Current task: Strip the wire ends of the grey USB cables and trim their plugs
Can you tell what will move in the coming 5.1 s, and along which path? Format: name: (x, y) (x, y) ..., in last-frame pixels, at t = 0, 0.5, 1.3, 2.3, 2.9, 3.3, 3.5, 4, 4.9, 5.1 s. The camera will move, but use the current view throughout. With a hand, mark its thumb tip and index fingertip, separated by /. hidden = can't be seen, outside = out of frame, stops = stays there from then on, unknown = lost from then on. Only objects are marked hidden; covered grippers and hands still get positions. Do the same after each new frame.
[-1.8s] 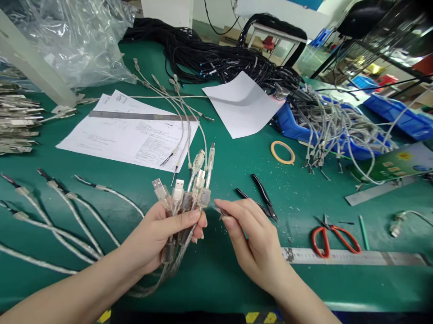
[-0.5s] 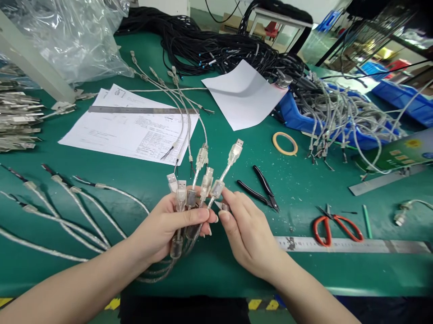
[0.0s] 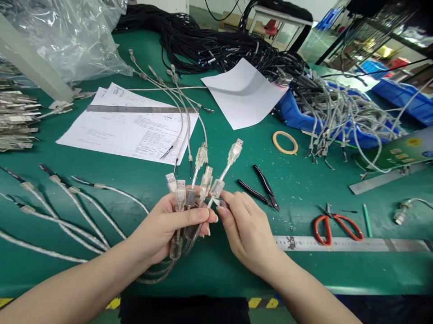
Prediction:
left hand: (215, 209)/(211, 208) (215, 210)/(210, 211) (211, 207)/(209, 207) (211, 205)/(210, 204) (214, 205)/(211, 206) (213, 205)/(211, 206) (213, 206)/(211, 205) (212, 205)/(209, 204) (219, 214)/(206, 218) (217, 223)/(205, 208)

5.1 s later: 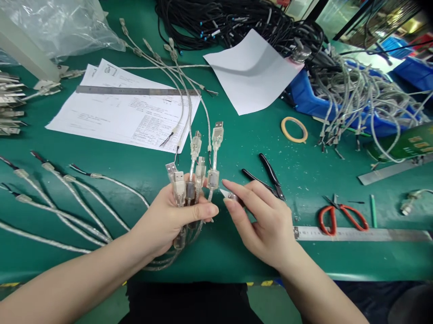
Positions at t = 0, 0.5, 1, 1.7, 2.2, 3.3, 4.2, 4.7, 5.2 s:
bundle of grey USB cables: (185, 217) (185, 219) (184, 219) (192, 216) (201, 218) (188, 198) (198, 226) (190, 213) (190, 212)
single grey USB cable: (213, 179) (215, 182) (215, 182) (221, 179) (232, 199) (237, 187) (240, 201) (222, 184) (221, 184)
metal craft knife: (234, 197) (228, 199) (230, 198) (270, 185) (265, 200) (247, 179) (291, 185) (265, 170) (253, 203)
left hand: (222, 214)/(209, 198) (220, 218)/(214, 197) (220, 218)/(213, 194) (219, 196)/(217, 200) (230, 214)/(226, 203) (214, 168)/(203, 176) (232, 211)/(230, 208) (221, 193)/(215, 187) (221, 191)/(215, 186)
right hand: (229, 201)/(225, 182) (222, 202)/(221, 182) (223, 200)/(224, 181) (256, 188)/(250, 173) (229, 200)/(234, 206) (231, 177)/(244, 186) (247, 180)/(238, 190) (251, 173)/(248, 179) (247, 175)/(249, 174)

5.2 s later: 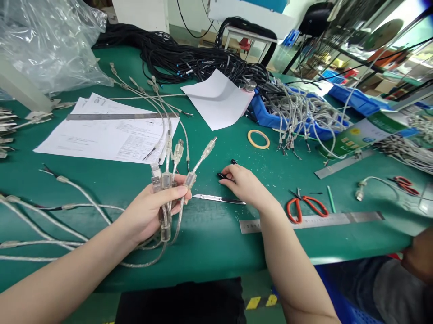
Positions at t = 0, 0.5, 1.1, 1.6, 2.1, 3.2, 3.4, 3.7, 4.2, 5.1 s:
bundle of grey USB cables: (166, 206) (167, 212) (172, 218) (174, 215) (173, 214) (172, 211) (173, 211) (172, 207) (168, 207) (165, 202)
single grey USB cable: (190, 180) (195, 187) (202, 193) (204, 193) (204, 191) (224, 176) (217, 178) stops
metal craft knife: (220, 199) (220, 199) (220, 199) (220, 199) (220, 199) (220, 199) (220, 199) (216, 197) (247, 200) (256, 184)
black-handled cutters: (229, 174) (197, 182) (206, 179) (217, 184) (209, 180) (248, 171) (251, 174) (228, 192) (269, 197) (197, 196)
left hand: (191, 186)/(188, 184) (195, 193)/(193, 188) (199, 202)/(195, 198) (203, 202)/(198, 199) (204, 200)/(199, 199) (194, 194)/(200, 193) (195, 194)/(201, 194) (193, 189)/(196, 190) (188, 198)/(194, 189) (176, 192)/(179, 175)
right hand: (222, 179)/(223, 177) (200, 195)/(192, 173) (203, 185)/(200, 196) (208, 177)/(211, 188) (211, 181)/(201, 187) (231, 168)/(240, 185) (234, 176)/(254, 187) (223, 201)/(225, 202) (258, 206)/(257, 206) (181, 198)/(177, 193)

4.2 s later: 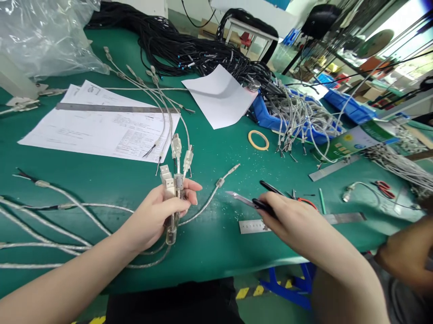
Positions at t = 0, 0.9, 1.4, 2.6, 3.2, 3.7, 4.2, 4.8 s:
bundle of grey USB cables: (173, 210) (169, 204) (162, 203) (171, 210) (171, 209) (172, 209) (169, 213) (175, 214)
metal craft knife: (249, 202) (260, 188) stops
black-handled cutters: (268, 199) (199, 198) (253, 164) (198, 188) (204, 177) (213, 171) (195, 182) (222, 176)
left hand: (192, 200)/(198, 191) (180, 193)/(184, 176) (192, 187)/(193, 189) (198, 196)/(194, 197) (202, 196)/(195, 199) (203, 196)/(194, 195) (202, 199)/(193, 197) (204, 200)/(201, 199)
right hand: (258, 208)/(257, 208) (185, 199)/(180, 195) (236, 157)/(232, 162) (197, 193)/(190, 184) (206, 176)/(201, 189) (210, 171)/(202, 180) (201, 188)/(193, 185) (212, 170)/(214, 181)

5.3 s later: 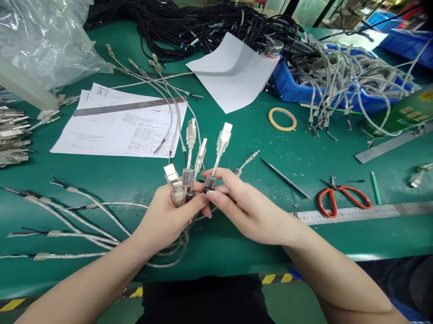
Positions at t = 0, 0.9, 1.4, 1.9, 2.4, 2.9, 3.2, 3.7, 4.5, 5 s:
bundle of grey USB cables: (183, 214) (183, 214) (178, 207) (176, 210) (173, 211) (174, 211) (175, 212) stops
metal craft knife: (286, 179) (286, 179) (289, 176) (290, 174) (215, 195) (216, 191) stops
black-handled cutters: (209, 190) (231, 165) (234, 169) stops
left hand: (212, 193)/(204, 194) (220, 206)/(205, 195) (213, 194)/(198, 180) (211, 196)/(201, 183) (205, 191)/(198, 180) (207, 190)/(200, 182) (207, 192)/(204, 185) (209, 191)/(205, 185) (209, 191)/(203, 180) (209, 190)/(207, 187)
right hand: (211, 191)/(200, 182) (222, 160)/(212, 169) (249, 153)/(244, 154) (279, 152)/(283, 157) (219, 200)/(206, 186) (219, 196)/(208, 186) (220, 194)/(207, 185) (220, 193)/(212, 181) (220, 195)/(211, 180) (220, 192)/(216, 179)

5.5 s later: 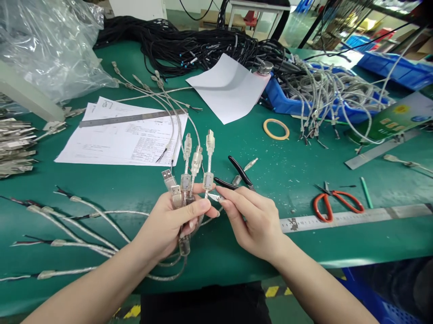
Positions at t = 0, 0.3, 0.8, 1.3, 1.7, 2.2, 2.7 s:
metal craft knife: (219, 198) (220, 198) (220, 197) (227, 191) (222, 195) (220, 198) (219, 199)
left hand: (213, 198)/(212, 189) (213, 198)/(209, 188) (214, 199)/(206, 191) (215, 199)/(209, 192) (214, 199)/(208, 190) (207, 194)/(203, 192) (208, 194)/(216, 193)

